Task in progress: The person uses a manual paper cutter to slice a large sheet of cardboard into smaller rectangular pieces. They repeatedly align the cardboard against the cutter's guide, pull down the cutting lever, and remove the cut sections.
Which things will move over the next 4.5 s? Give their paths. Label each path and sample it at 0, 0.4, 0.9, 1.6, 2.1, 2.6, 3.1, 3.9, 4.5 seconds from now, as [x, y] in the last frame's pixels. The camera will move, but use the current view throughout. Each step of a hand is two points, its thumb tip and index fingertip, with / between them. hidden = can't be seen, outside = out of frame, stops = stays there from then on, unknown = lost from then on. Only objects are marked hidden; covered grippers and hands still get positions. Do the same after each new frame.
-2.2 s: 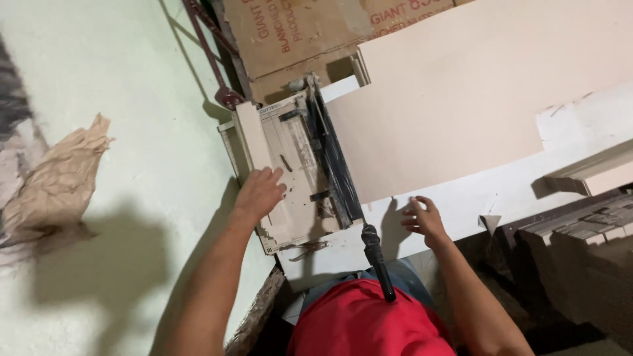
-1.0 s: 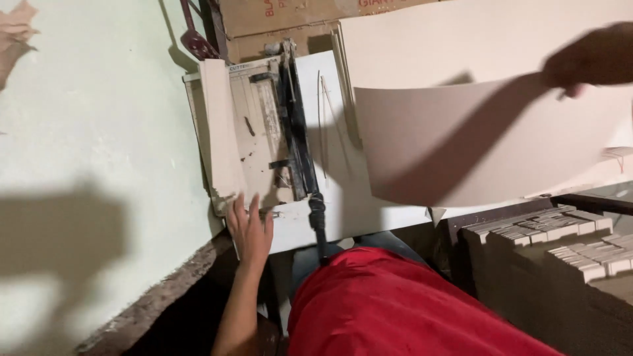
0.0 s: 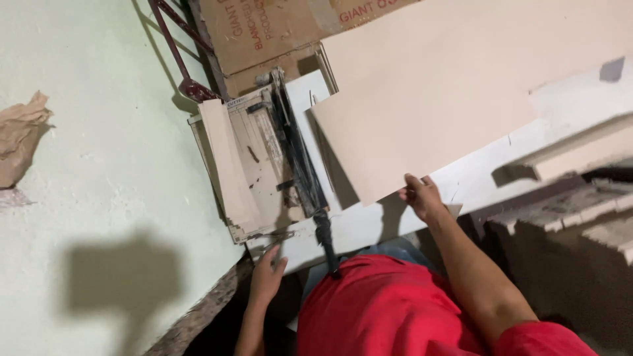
large beige cardboard sheet: [423, 121] [389, 136] [376, 123] [372, 119] [373, 116] [379, 116] [379, 116] [379, 120] [372, 125]
paper cutter lever with black handle: [313, 188] [313, 188] [313, 188] [313, 188] [311, 167] [316, 166] [306, 176] [316, 182] [316, 182]
narrow beige cardboard strip: hidden hidden hidden hidden hidden [298, 138] [285, 158] [225, 154] [221, 151]
left hand: [285, 257]/[279, 244] [282, 250]/[279, 236] [295, 188]/[287, 166] [306, 179]/[290, 141] [306, 181]/[292, 143] [306, 178]/[291, 141] [306, 200]/[301, 202] [232, 158]/[206, 138] [306, 173]/[290, 139]
right hand: [405, 174]/[416, 177] [367, 196]/[371, 196] [354, 181]/[355, 182] [342, 182]/[345, 190] [329, 236]/[331, 205] [333, 232]/[333, 205] [316, 215]/[321, 200] [386, 160]/[390, 168] [365, 173]/[366, 175]

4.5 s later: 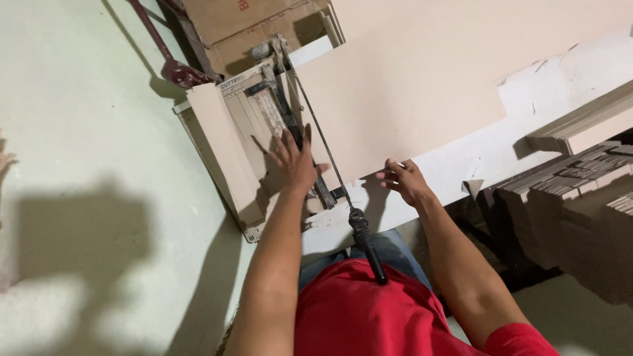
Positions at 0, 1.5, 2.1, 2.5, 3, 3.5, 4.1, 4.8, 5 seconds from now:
large beige cardboard sheet: [398, 107] [402, 100] [402, 100] [404, 102] [390, 109] [386, 106] [393, 106] [396, 111] [389, 120]
paper cutter lever with black handle: [338, 176] [335, 166] [339, 176] [339, 176] [339, 176] [331, 160] [338, 174] stops
narrow beige cardboard strip: hidden [312, 135] [221, 147] [226, 150] [223, 149] [223, 149] [223, 149] hidden hidden
narrow beige cardboard strip: hidden hidden hidden hidden hidden hidden [311, 133] [225, 149] [225, 149]
left hand: [326, 166]/[305, 128] [322, 171]/[317, 138] [266, 195]/[266, 181] [246, 165]/[211, 142] [328, 167]/[304, 129] [323, 171]/[304, 131] [327, 163]/[316, 142] [259, 177]/[246, 151] [250, 163]/[217, 133]
right hand: [388, 160]/[388, 161] [348, 242]/[362, 198] [391, 174]/[393, 175] [412, 156]/[413, 160] [384, 163]/[383, 167] [345, 238]/[355, 196] [354, 237]/[365, 196] [400, 162]/[404, 171] [382, 171]/[385, 176]

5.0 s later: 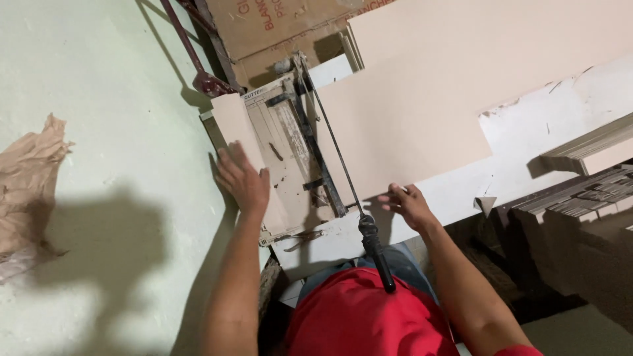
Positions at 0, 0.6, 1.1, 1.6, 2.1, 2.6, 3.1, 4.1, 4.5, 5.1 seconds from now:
large beige cardboard sheet: [401, 134] [393, 118] [398, 119] [398, 119] [398, 119] [398, 119] [400, 122] [386, 121] [388, 119] [383, 116]
paper cutter lever with black handle: [351, 186] [351, 186] [343, 166] [347, 175] [348, 187] stops
narrow beige cardboard strip: hidden hidden [325, 141] [324, 143] [299, 166] [245, 157] stops
left hand: [267, 170]/[239, 141] [337, 182]/[317, 144] [337, 181]/[321, 141] [338, 179]/[330, 148] [337, 208]/[337, 214] [277, 199]/[272, 198] [268, 185]/[239, 158] [338, 184]/[321, 145] stops
right hand: [393, 183]/[395, 189] [373, 189]/[375, 193] [370, 237]/[369, 207] [359, 254]/[373, 211] [345, 179]/[344, 165] [345, 186]/[344, 169] [411, 169]/[415, 175] [386, 176]/[383, 186] [391, 176]/[390, 181] [428, 174]/[438, 148]

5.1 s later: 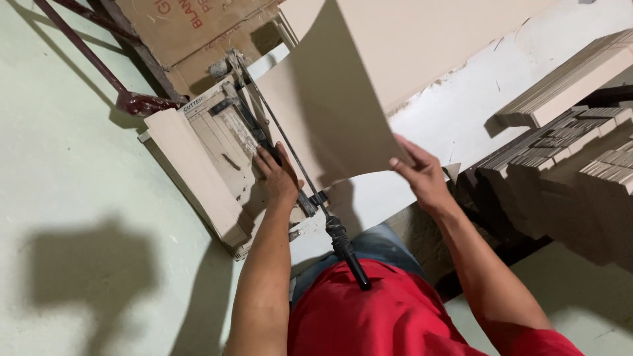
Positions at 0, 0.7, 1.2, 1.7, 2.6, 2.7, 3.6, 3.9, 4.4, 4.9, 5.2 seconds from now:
large beige cardboard sheet: [331, 107] [411, 76] [444, 107] [381, 92] [366, 104] [370, 104] [471, 121] [417, 87] [415, 85] [357, 120] [337, 110]
left hand: [299, 182]/[274, 145] [298, 179]/[273, 148] [300, 217]/[285, 194] [297, 234]/[282, 215] [295, 225]/[286, 207] [297, 223]/[287, 207] [300, 215]/[291, 200] [292, 226]/[281, 207] [294, 226]/[284, 209] [296, 213]/[286, 197] [287, 191]/[273, 172]
right hand: [387, 160]/[393, 132] [484, 110]/[508, 108] [422, 38]/[427, 34] [394, 146]/[404, 152] [397, 161]/[401, 162] [406, 158]/[409, 158] [586, 47]/[592, 28] [432, 76]/[447, 63] [439, 139]/[467, 138] [366, 181]/[372, 183] [333, 176]/[334, 184]

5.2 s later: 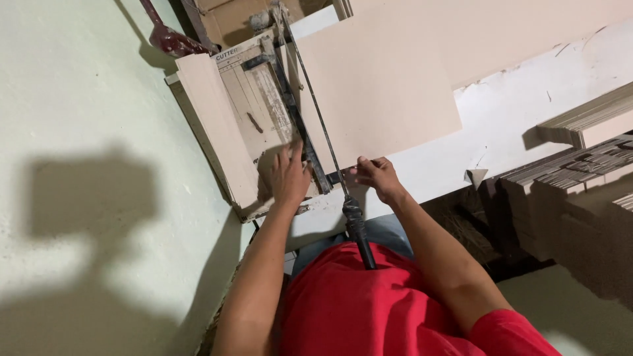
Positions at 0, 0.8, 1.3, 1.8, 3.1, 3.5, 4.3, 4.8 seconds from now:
large beige cardboard sheet: [376, 89] [373, 87] [381, 86] [381, 86] [368, 92] [372, 91] [372, 95] [360, 95]
paper cutter lever with black handle: [334, 160] [327, 136] [329, 134] [337, 160] [337, 160] [328, 136] [335, 162] [335, 162]
narrow beige cardboard strip: hidden hidden [312, 106] [306, 127] [219, 125] [219, 125] hidden hidden
narrow beige cardboard strip: hidden hidden hidden hidden hidden [309, 109] [223, 121] [221, 126]
left hand: [310, 163]/[299, 141] [319, 155]/[303, 111] [321, 155]/[302, 111] [322, 171]/[322, 171] [321, 155]/[301, 114] [321, 156]/[304, 114] [258, 179]/[260, 176] [328, 153]/[306, 107]
right hand: [357, 157]/[356, 165] [346, 223]/[351, 189] [356, 212]/[355, 183] [373, 170]/[372, 171] [369, 156]/[370, 172] [353, 215]/[354, 186] [402, 145]/[403, 152] [378, 151]/[377, 156]

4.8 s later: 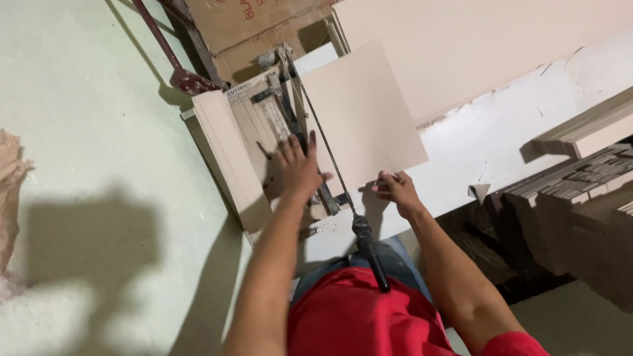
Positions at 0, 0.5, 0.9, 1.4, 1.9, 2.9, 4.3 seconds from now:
large beige cardboard sheet: [361, 119] [357, 118] [367, 118] [367, 118] [366, 135] [345, 121] [338, 128]
paper cutter lever with black handle: [342, 182] [333, 165] [332, 160] [341, 178] [341, 178] [335, 163] [343, 179]
narrow beige cardboard strip: hidden hidden [315, 136] [309, 156] [234, 157] [230, 151] hidden
left hand: [334, 173]/[312, 132] [327, 177]/[311, 142] [328, 179]/[311, 140] [326, 195]/[329, 193] [267, 171]/[218, 146] [327, 179]/[308, 142] [251, 173]/[223, 143]
right hand: [381, 170]/[381, 175] [359, 243]/[361, 210] [361, 233]/[360, 204] [379, 193]/[379, 191] [408, 179]/[413, 188] [350, 246]/[359, 207] [380, 173]/[379, 168]

